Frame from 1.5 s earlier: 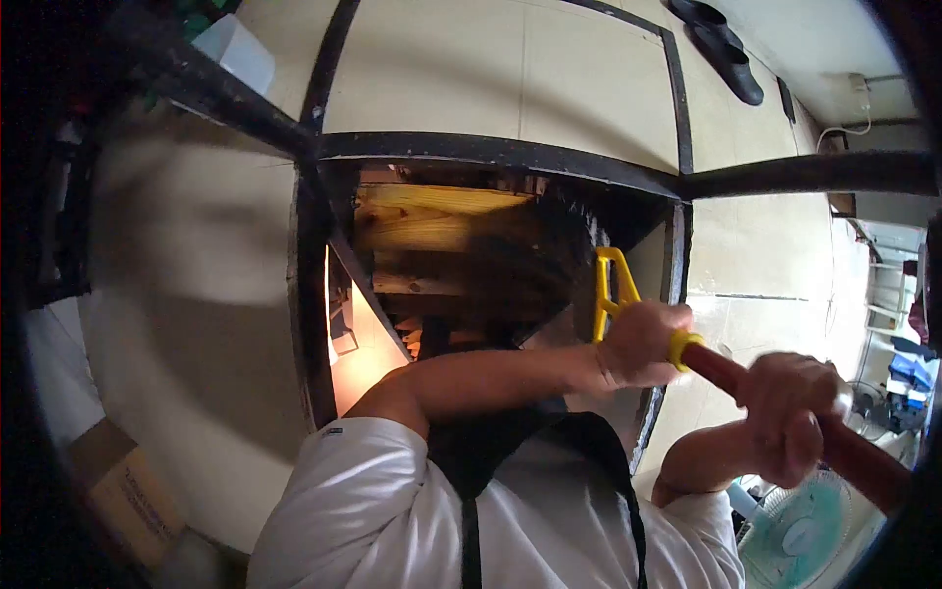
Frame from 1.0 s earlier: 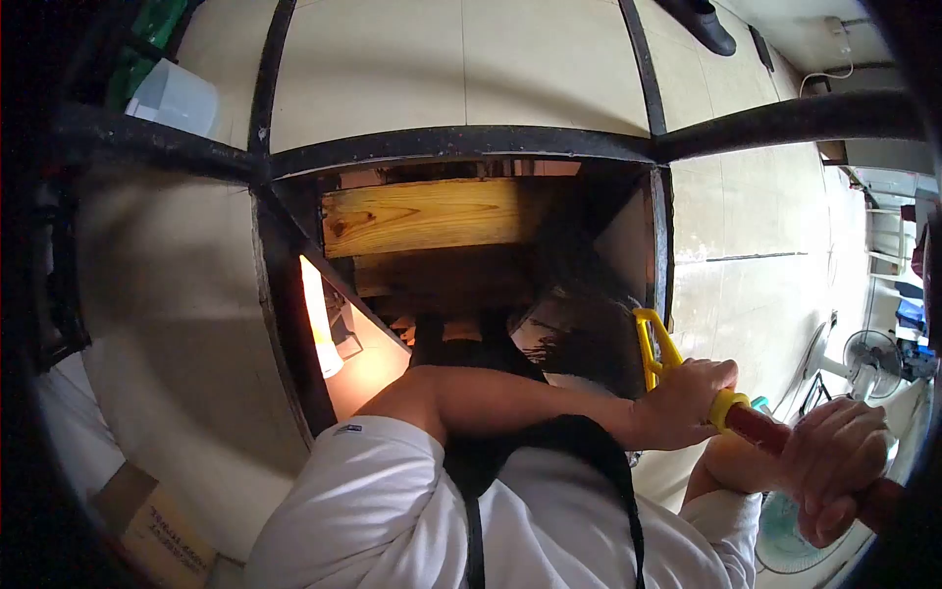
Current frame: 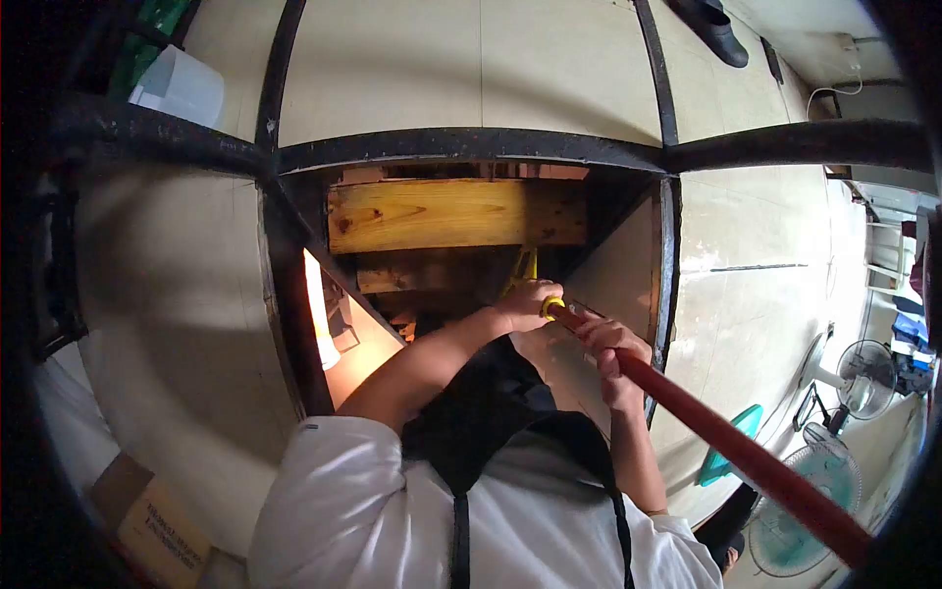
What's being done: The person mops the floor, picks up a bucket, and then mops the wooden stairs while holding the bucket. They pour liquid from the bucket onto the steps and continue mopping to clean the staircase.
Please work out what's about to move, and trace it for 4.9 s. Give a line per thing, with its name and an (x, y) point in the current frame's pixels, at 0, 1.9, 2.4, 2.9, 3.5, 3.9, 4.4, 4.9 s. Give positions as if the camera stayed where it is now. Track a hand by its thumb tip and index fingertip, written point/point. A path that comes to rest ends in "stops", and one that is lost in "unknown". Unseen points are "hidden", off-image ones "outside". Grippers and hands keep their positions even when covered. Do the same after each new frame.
red-handled mop with yellow clamp: (574, 321) hidden hidden (505, 314) (494, 314) (504, 321) (515, 313) (520, 318)
small white plastic bucket: (180, 88) (180, 88) (180, 88) (180, 88) (183, 78) (159, 163) (290, 291) (340, 216)

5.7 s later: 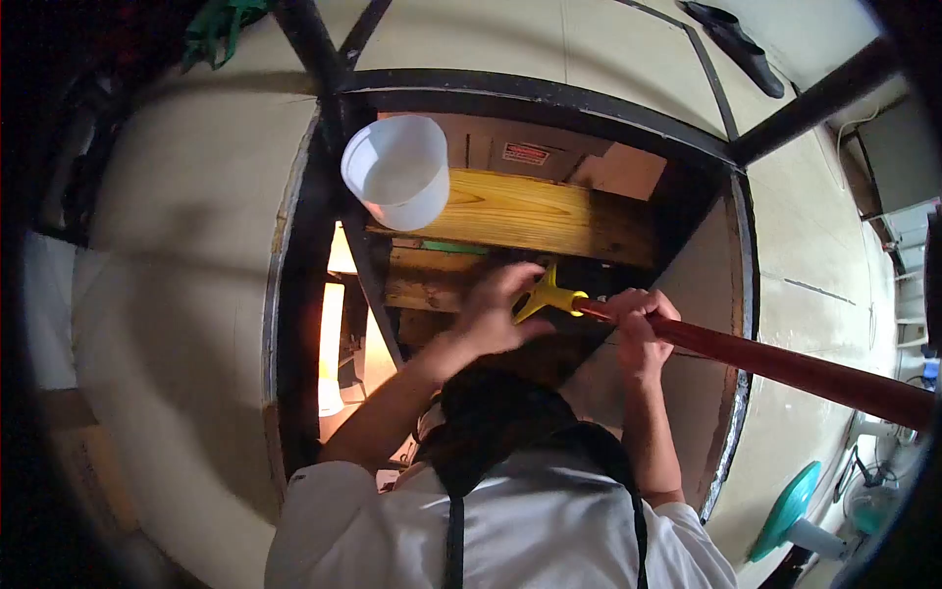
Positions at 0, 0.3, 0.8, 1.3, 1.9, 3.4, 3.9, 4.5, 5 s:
red-handled mop with yellow clamp: (598, 311) (606, 333) (462, 293) (626, 309) (602, 308) (487, 292) (659, 326) (568, 304) (547, 308)
left hand: (544, 317)/(534, 264) (594, 327)/(578, 323) (453, 294)/(439, 286) (596, 310)/(582, 303) (566, 309)/(555, 299) (463, 297)/(451, 289) (630, 328)/(624, 316) (551, 312)/(539, 302) (525, 310)/(513, 302)
right hand: (635, 311)/(640, 318) (739, 400)/(719, 393) (551, 306)/(559, 326) (779, 341)/(762, 327) (738, 315)/(722, 339) (537, 272)/(533, 290) (717, 314)/(708, 333) (617, 286)/(613, 305) (596, 294)/(590, 309)

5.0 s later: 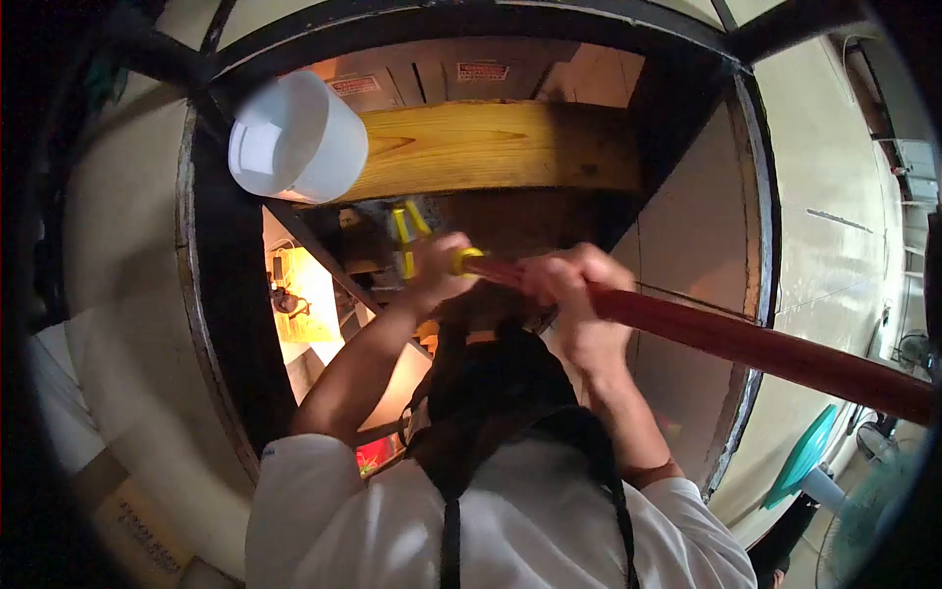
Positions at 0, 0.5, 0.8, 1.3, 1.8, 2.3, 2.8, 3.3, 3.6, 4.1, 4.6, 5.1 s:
red-handled mop with yellow clamp: (500, 271) (679, 277) (506, 261) (543, 274) (665, 268) (429, 265) (701, 264) (489, 256) (443, 267) (672, 269) (692, 255) (671, 271)
left hand: (484, 265)/(468, 259) (642, 279)/(641, 259) (482, 270)/(463, 258) (533, 268)/(513, 261) (623, 272)/(626, 256) (425, 264)/(406, 260) (661, 267)/(663, 245) (469, 262)/(455, 250) (436, 263)/(418, 255) (633, 273)/(629, 237) (444, 351)/(407, 328) (306, 211)/(279, 196)
right hand: (551, 263)/(545, 285) (758, 275)/(751, 301) (571, 249)/(564, 269) (594, 275)/(592, 290) (747, 262)/(739, 284) (460, 267)/(467, 274) (770, 258)/(763, 277) (540, 239)/(541, 256) (477, 260)/(485, 275) (754, 264)/(743, 279) (770, 236)/(767, 255) (756, 249)/(752, 273)

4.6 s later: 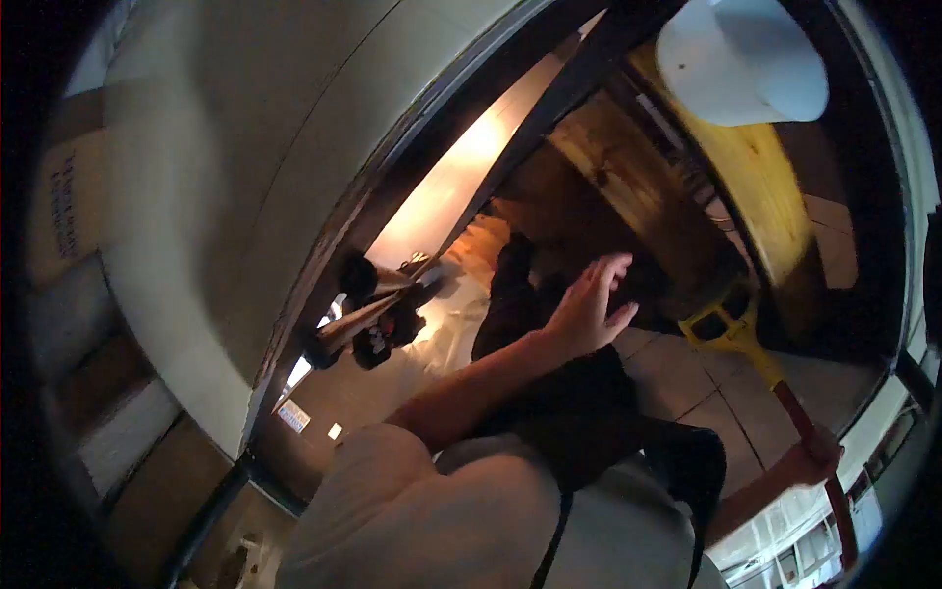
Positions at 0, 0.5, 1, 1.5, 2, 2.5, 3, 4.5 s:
red-handled mop with yellow clamp: (795, 412) (796, 415) (807, 413) (798, 407) (793, 404) (788, 416) (782, 417) (775, 417)
small white plastic bucket: (740, 62) (742, 51) (668, 153) (619, 153) (612, 145) (611, 142) (597, 160) (586, 272)
left hand: (633, 310)/(625, 258) (737, 106)/(734, 64) (632, 219)/(613, 217) (597, 193)/(590, 192) (596, 188)/(601, 159) (588, 182)/(595, 155) (563, 205)/(557, 202) (583, 287)/(574, 279)
right hand: (836, 449)/(825, 457) (833, 450)/(820, 459) (844, 442)/(831, 452) (838, 449)/(822, 458) (837, 453)/(818, 461) (831, 466)/(818, 471) (826, 478)/(814, 471) (816, 482)/(807, 469)

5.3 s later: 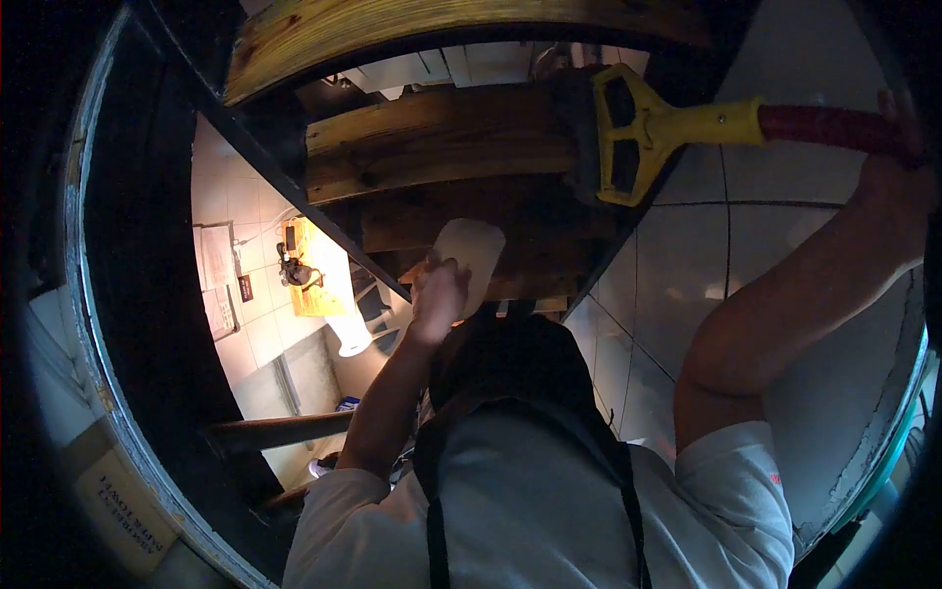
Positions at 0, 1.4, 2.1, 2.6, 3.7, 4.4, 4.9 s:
red-handled mop with yellow clamp: (810, 125) (823, 132) (809, 299) (796, 453) (677, 382) (680, 310) (419, 282)
small white plastic bucket: (467, 264) (323, 214) (306, 146) stops
left hand: (466, 272)/(455, 273) (306, 286)/(297, 299) (319, 202)/(262, 191) (326, 196)/(242, 184) (635, 346)/(643, 319) (645, 289)/(642, 272) (431, 259)/(412, 259)

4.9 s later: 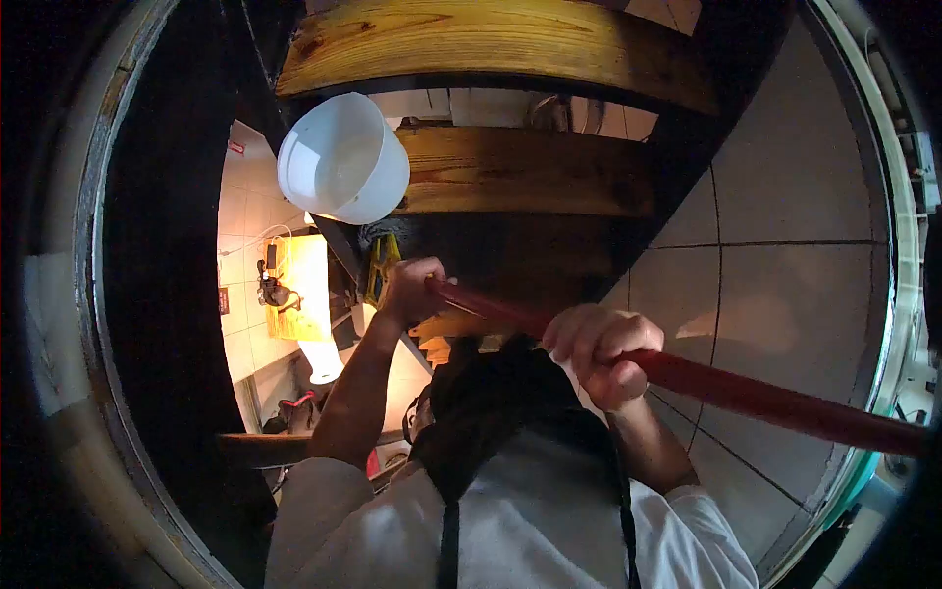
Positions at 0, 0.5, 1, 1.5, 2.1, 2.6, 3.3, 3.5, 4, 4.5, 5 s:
red-handled mop with yellow clamp: (468, 297) (700, 313) (551, 282) (506, 281) (636, 290) (481, 257) (662, 282) (567, 278) (530, 279) (695, 300) (767, 416)
left hand: (456, 283)/(437, 282) (669, 309)/(664, 294) (550, 289)/(539, 276) (486, 287)/(472, 265) (603, 288)/(597, 274) (467, 265)/(453, 251) (631, 288)/(626, 271) (546, 290)/(537, 266) (511, 285)/(498, 263) (667, 302)/(663, 283) (722, 404)/(727, 376)
right hand: (627, 359)/(615, 355) (855, 366)/(836, 379) (608, 302)/(617, 310) (572, 272)/(582, 296) (736, 299)/(723, 312) (549, 241)/(554, 261) (746, 282)/(740, 303) (652, 282)/(645, 298) (610, 274)/(602, 296) (771, 310)/(762, 325) (858, 487)/(867, 467)

